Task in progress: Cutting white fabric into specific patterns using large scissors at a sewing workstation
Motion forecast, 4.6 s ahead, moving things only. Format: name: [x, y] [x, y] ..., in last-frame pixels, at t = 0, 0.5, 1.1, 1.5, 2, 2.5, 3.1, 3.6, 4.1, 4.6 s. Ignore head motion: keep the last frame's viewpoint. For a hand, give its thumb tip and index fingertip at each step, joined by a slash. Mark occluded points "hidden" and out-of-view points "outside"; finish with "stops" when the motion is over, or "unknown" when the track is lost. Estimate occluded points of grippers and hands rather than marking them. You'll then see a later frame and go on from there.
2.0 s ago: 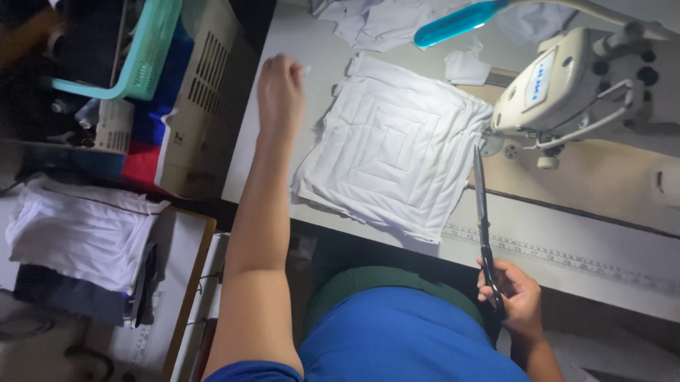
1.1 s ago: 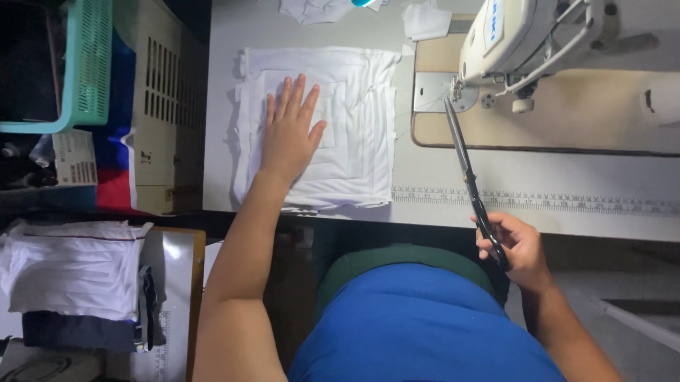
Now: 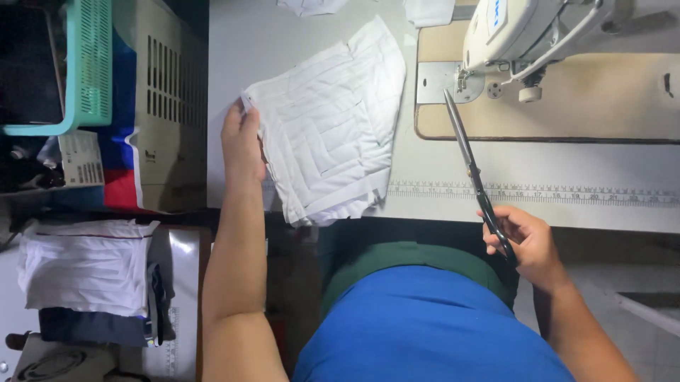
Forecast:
large black-handled scissors: [478, 183] [419, 194] [404, 172] [406, 162] [388, 156] [399, 155] [385, 164] [370, 149] [413, 149] [454, 162]
left hand: [253, 108]/[253, 95] [312, 131]/[320, 126] [318, 122]/[319, 124] [313, 116]/[316, 121] [314, 117]/[317, 123] [280, 103]/[285, 70] [284, 115]/[286, 114] [279, 112]/[282, 112] [246, 106]/[253, 102] outside/[386, 0]
right hand: [485, 238]/[478, 215] [444, 243]/[452, 209] [434, 220]/[440, 186] [442, 213]/[447, 180] [420, 203]/[425, 173] [429, 204]/[432, 175] [415, 210]/[419, 176] [403, 194]/[409, 164] [436, 195]/[441, 173] [458, 211]/[477, 188]

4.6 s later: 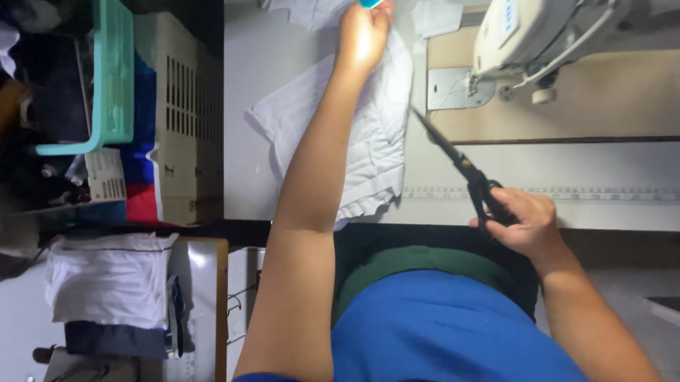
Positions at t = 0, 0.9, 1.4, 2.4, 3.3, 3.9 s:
large black-handled scissors: [469, 170] [465, 182] [467, 177] [474, 182] stops
white quilted fabric square: [342, 127] [290, 132] [283, 133] [298, 141] [251, 129] [278, 141]
left hand: [385, 12]/[393, 13] [273, 122]/[268, 92] [335, 64]/[333, 48] [365, 77]/[366, 62] [255, 146]/[283, 151] [315, 159]/[296, 122]

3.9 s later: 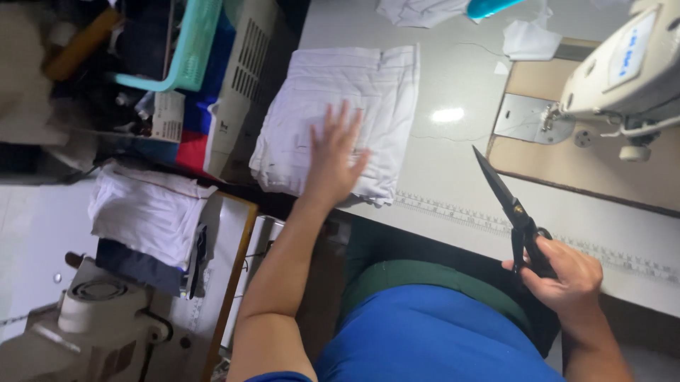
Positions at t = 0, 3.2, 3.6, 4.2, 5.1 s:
large black-handled scissors: [518, 215] hidden hidden [563, 242] outside
white quilted fabric square: [340, 122] [145, 224] [167, 206] stops
left hand: [368, 149]/[361, 108] [187, 194]/[160, 186] [196, 208]/[194, 193] [315, 182]/[294, 146] [464, 115]/[476, 91]

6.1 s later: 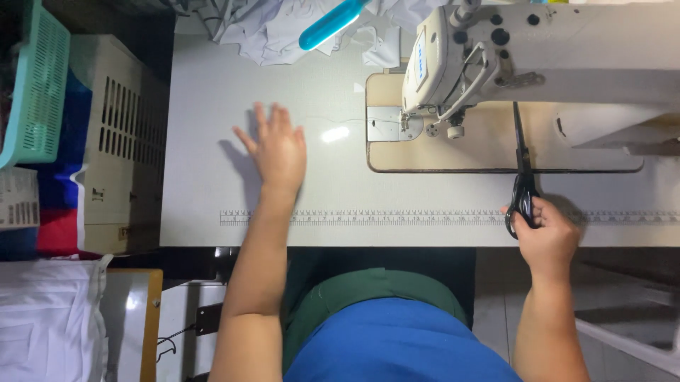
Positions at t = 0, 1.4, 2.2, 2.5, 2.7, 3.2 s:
left hand: [308, 132]/[295, 109] [297, 3]/outside outside outside outside outside
right hand: [514, 211]/[524, 200] [511, 195]/[528, 196] [521, 196]/[542, 174] [509, 194]/[511, 179] [497, 200]/[497, 185] [501, 203]/[497, 189]

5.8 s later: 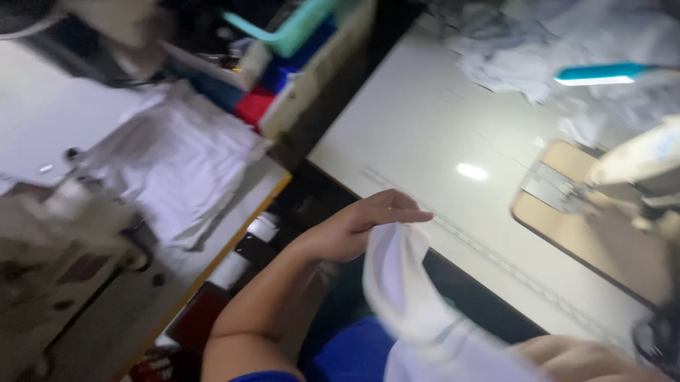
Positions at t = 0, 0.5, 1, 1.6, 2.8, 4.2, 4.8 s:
large black-handled scissors: [659, 329] [659, 329] [659, 329] [659, 329] outside [480, 289] [425, 275]
white fabric piece with a colored stripe: [420, 313] [443, 224] [419, 243] [487, 209] [480, 176] [466, 185] [464, 184]
left hand: [399, 233]/[428, 218] [359, 169]/[376, 149] [325, 171]/[338, 161] [413, 82]/[410, 78] [425, 134]/[433, 106] [388, 180]/[400, 163] [401, 197]/[397, 197]

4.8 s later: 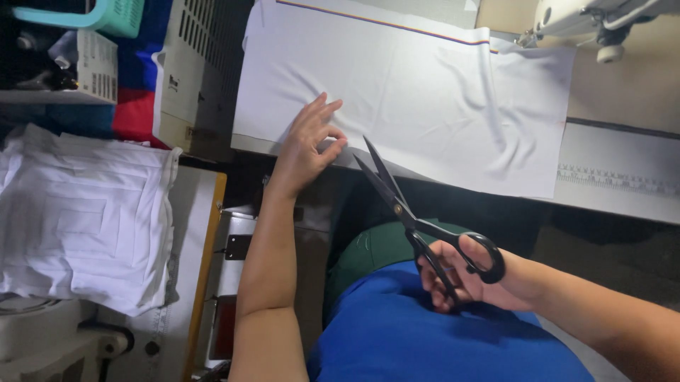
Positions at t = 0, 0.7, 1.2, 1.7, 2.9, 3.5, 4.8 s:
large black-handled scissors: [406, 216] [387, 196] [483, 200] [616, 169] [664, 75] stops
white fabric piece with a colored stripe: [404, 95] [406, 95] [352, 92] [356, 89] [340, 104] [338, 85] [373, 92]
left hand: [345, 141]/[341, 144] [341, 126]/[332, 102] [286, 100]/[287, 56] [286, 126]/[286, 89] [231, 157]/[233, 139] [183, 83]/[184, 74] [266, 114]/[282, 96]
right hand: [462, 236]/[422, 269] [404, 222]/[377, 240] [546, 262]/[496, 260] [595, 221]/[652, 200] [461, 179]/[467, 151] [475, 94]/[474, 85] [528, 112]/[533, 107]

